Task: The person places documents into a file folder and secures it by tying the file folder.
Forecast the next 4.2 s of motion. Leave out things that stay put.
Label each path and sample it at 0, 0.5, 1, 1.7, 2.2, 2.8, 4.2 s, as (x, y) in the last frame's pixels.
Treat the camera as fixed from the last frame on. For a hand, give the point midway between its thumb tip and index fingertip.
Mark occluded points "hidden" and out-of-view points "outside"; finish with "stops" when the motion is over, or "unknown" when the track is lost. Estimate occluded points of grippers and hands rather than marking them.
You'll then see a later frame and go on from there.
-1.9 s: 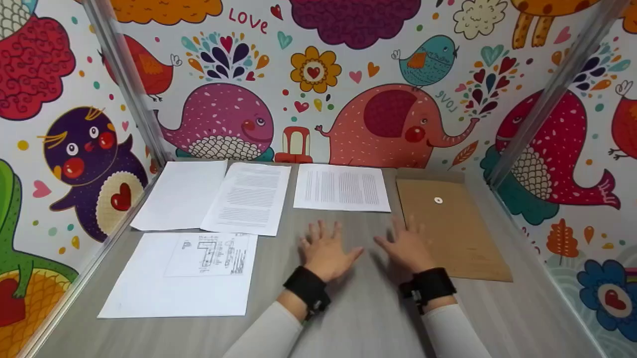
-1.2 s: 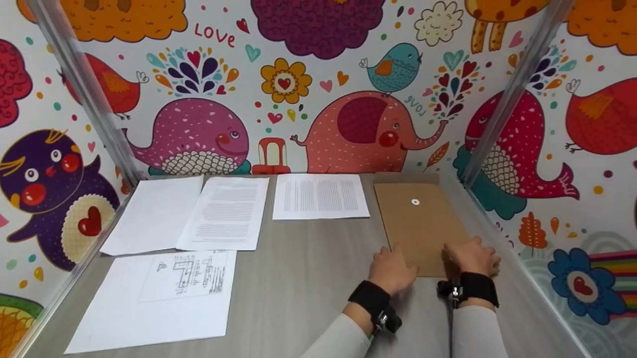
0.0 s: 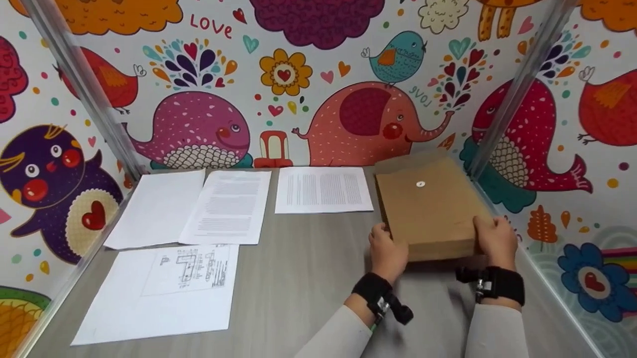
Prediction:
brown string-tie file envelope: (430, 207) (380, 202) (359, 241) (387, 257) (416, 272) stops
left hand: (392, 236) (332, 227) (297, 227) (356, 273) (392, 319) (351, 292) (328, 293)
right hand: (481, 226) (430, 216) (410, 233) (391, 240) (381, 261) (387, 260) (350, 264)

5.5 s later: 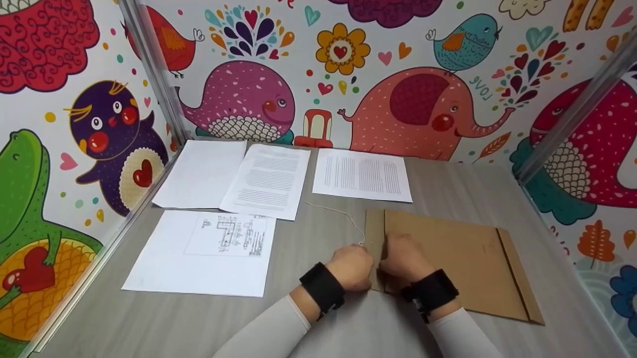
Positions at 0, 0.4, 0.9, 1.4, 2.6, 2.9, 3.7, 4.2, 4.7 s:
brown string-tie file envelope: (453, 265) (464, 264) (471, 242) (475, 235) (478, 241) stops
left hand: (363, 280) (383, 282) (408, 284) (416, 283) (418, 281) (416, 271) (307, 216) (185, 237) (177, 243)
right hand: (387, 259) (400, 260) (421, 250) (446, 234) (433, 239) (429, 237) (369, 217) (288, 248) (264, 257)

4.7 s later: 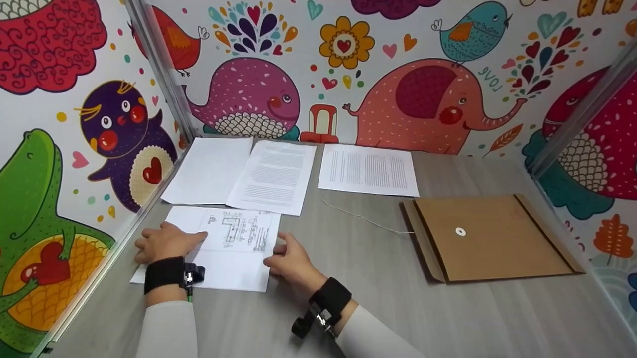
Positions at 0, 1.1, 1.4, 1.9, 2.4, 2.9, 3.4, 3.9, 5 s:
white sheet with technical drawing: (211, 248) (224, 252) (236, 248) (283, 209) (342, 200) (360, 199) (362, 202) (357, 203) (373, 219)
left hand: (185, 238) (193, 234) (216, 223) (264, 193) (319, 185) (317, 185) (320, 195) (322, 197) (337, 210)
right hand: (269, 252) (270, 260) (279, 253) (354, 205) (390, 200) (420, 198) (421, 197) (450, 218) (441, 242)

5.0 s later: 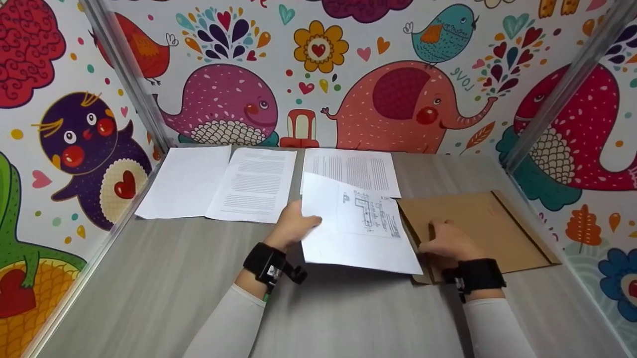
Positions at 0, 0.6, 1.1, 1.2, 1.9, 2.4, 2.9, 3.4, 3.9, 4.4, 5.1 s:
brown string-tie file envelope: (472, 234) (472, 232) (470, 232) (470, 232) (464, 229) (441, 230) (429, 232) (433, 229) (413, 234) (410, 236) (433, 230)
white sheet with technical drawing: (355, 224) (363, 230) (362, 224) (362, 223) (379, 232) (383, 237) (375, 242) (376, 235) (365, 239) (363, 239) (390, 237)
left hand: (320, 216) (324, 223) (323, 219) (324, 220) (341, 230) (355, 230) (352, 231) (352, 238) (355, 241) (357, 243) (354, 238)
right hand: (424, 241) (428, 238) (423, 235) (423, 235) (416, 230) (394, 236) (384, 237) (392, 231) (377, 240) (376, 241) (398, 236)

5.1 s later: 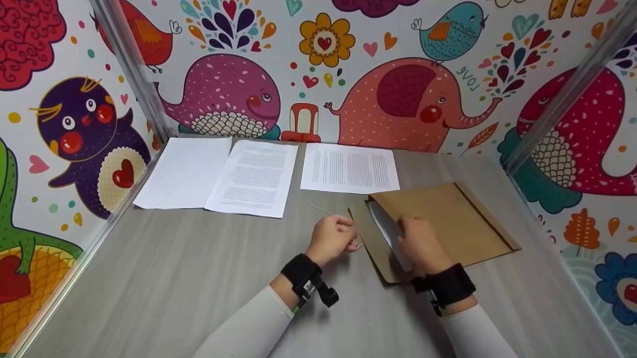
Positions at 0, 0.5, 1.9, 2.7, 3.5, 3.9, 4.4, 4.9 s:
white sheet with printed text: (254, 178) (254, 178) (254, 178) (256, 176) (262, 180) (268, 184) (282, 161) (314, 186)
left hand: (354, 234) (350, 233) (244, 197) (234, 214) (235, 215) (232, 210) (238, 168) (253, 165)
right hand: (398, 234) (403, 243) (354, 235) (286, 220) (282, 227) (284, 225) (344, 193) (362, 189)

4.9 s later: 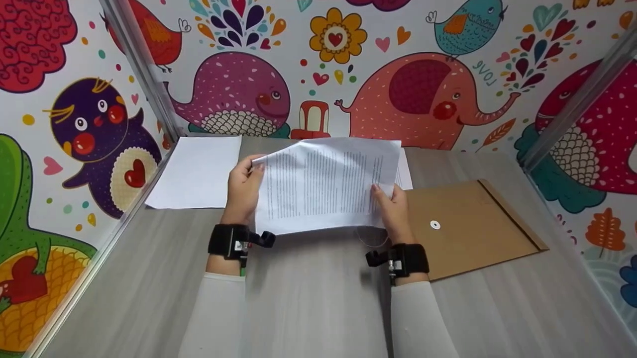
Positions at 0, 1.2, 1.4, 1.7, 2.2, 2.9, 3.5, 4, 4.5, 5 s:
brown string-tie file envelope: (461, 228) (461, 228) (461, 228) (461, 228) (463, 224) (473, 218) (468, 216) (466, 216) (463, 216) (450, 216)
white sheet with printed text: (326, 186) (340, 188) (338, 188) (329, 199) (331, 199) (359, 212) (357, 228) (355, 211) (358, 209) (371, 220)
left hand: (264, 165) (287, 181) (285, 182) (283, 188) (286, 186) (308, 199) (306, 204) (302, 195) (304, 197) (329, 210)
right hand: (374, 189) (425, 202) (420, 221) (409, 228) (422, 245) (433, 228) (437, 223) (434, 224) (430, 224) (420, 225)

